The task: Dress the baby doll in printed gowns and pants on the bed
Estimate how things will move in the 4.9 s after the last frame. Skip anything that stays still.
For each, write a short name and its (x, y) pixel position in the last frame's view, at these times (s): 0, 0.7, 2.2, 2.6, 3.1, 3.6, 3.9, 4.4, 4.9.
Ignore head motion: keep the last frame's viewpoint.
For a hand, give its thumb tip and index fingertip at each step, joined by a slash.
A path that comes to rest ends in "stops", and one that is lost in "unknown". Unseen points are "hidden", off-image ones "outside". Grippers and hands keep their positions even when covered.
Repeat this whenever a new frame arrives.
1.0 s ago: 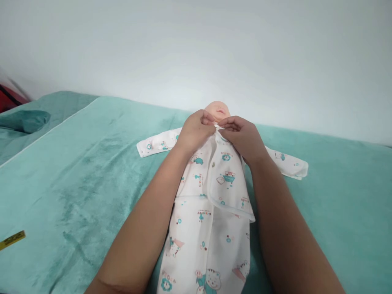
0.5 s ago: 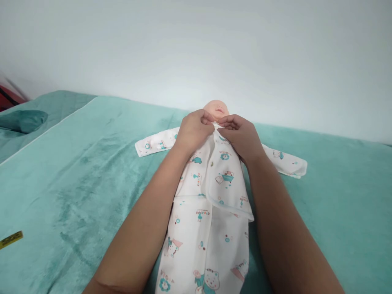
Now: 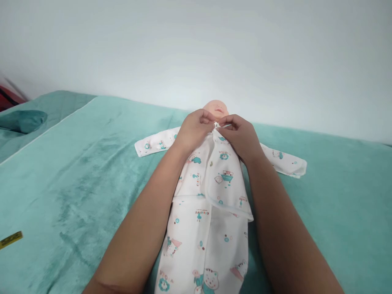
white printed baby shirt: (214, 167) (213, 167) (212, 169) (212, 170) (211, 170) (211, 170) (210, 170) (208, 169) (207, 172)
left hand: (214, 128)/(215, 122) (206, 132)/(213, 130) (213, 140)/(211, 142) (209, 144)/(211, 147) (212, 144)/(213, 148) (209, 145)/(211, 146) (209, 147)/(210, 149) (202, 147)/(205, 142) (209, 162)/(211, 163)
right hand: (218, 132)/(219, 126) (219, 135)/(224, 137) (217, 147)/(217, 143) (216, 149)/(217, 143) (210, 152)/(215, 145) (216, 150)/(215, 143) (217, 151)/(215, 144) (209, 152)/(221, 160) (214, 168)/(220, 180)

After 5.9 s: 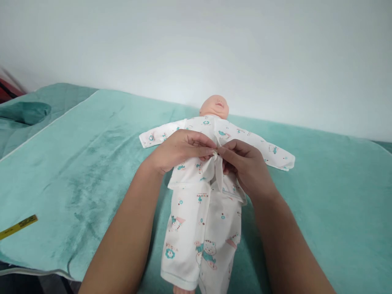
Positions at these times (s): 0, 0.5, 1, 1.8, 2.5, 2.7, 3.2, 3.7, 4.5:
left hand: (217, 152)/(217, 152) (215, 153)/(212, 152) (213, 153)/(212, 152) (207, 156)/(211, 151) (215, 153)/(211, 147) stops
right hand: (218, 148)/(222, 158) (212, 160)/(217, 154) (210, 159)/(218, 156) (210, 160)/(218, 156) (216, 152)/(218, 151) (215, 155)/(216, 151) (212, 157)/(217, 154) stops

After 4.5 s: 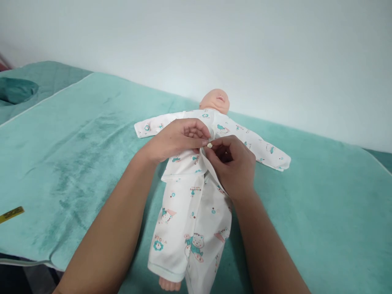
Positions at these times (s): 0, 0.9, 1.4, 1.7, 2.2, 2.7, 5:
white printed baby shirt: (205, 154) (205, 154) (208, 147) (207, 149) (207, 143) stops
left hand: (211, 144)/(210, 140) (200, 153)/(202, 154) (191, 181)/(197, 175) (188, 189)/(189, 191) (144, 132)/(147, 122) (136, 138)/(139, 127) (180, 167)/(177, 151)
right hand: (208, 149)/(211, 148) (208, 156)/(215, 167) (224, 200)/(223, 190) (221, 208)/(217, 203) (272, 165)/(284, 160) (273, 175)/(284, 165) (233, 154)/(228, 149)

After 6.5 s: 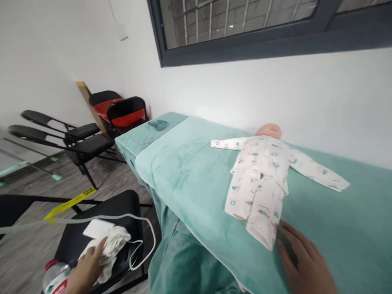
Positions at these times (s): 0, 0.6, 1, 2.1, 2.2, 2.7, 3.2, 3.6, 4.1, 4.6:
crumpled cream baby garment: (109, 249) (166, 219) (216, 193) (355, 214) (337, 206) (347, 200) stops
right hand: (280, 245)/(278, 230) (281, 246)/(275, 233) (246, 269)/(260, 210) (374, 220)/(377, 190) (338, 183)/(328, 167) (269, 141)/(273, 142) (281, 137)/(279, 140) (279, 148)/(282, 150) (271, 149)/(273, 153) (273, 148)/(272, 150)

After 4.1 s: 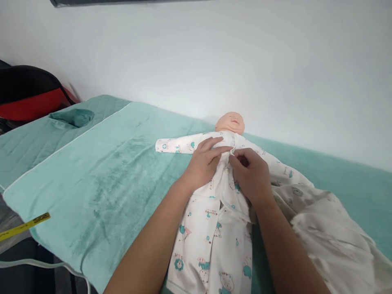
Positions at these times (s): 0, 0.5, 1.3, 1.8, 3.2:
left hand: (218, 154)/(232, 150) (217, 157)/(233, 151) (226, 169)/(233, 167) (225, 171)/(230, 170) (225, 169)/(232, 173)
right hand: (233, 158)/(234, 162) (235, 155)/(234, 157) (244, 167)/(249, 169) (228, 177)/(232, 177) (235, 172)/(235, 175)

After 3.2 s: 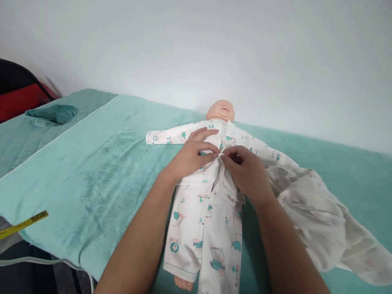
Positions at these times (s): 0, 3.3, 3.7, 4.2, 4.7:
white printed baby shirt: (219, 159) (248, 160) (246, 146) (180, 156) (183, 153)
left hand: (215, 156)/(221, 159) (147, 137)/(142, 127) (191, 128)/(190, 129) (177, 125)/(179, 129) (175, 122)/(175, 126)
right hand: (224, 157)/(224, 160) (294, 174)/(293, 171) (198, 131)/(196, 127) (188, 134)/(188, 132) (189, 132)/(189, 127)

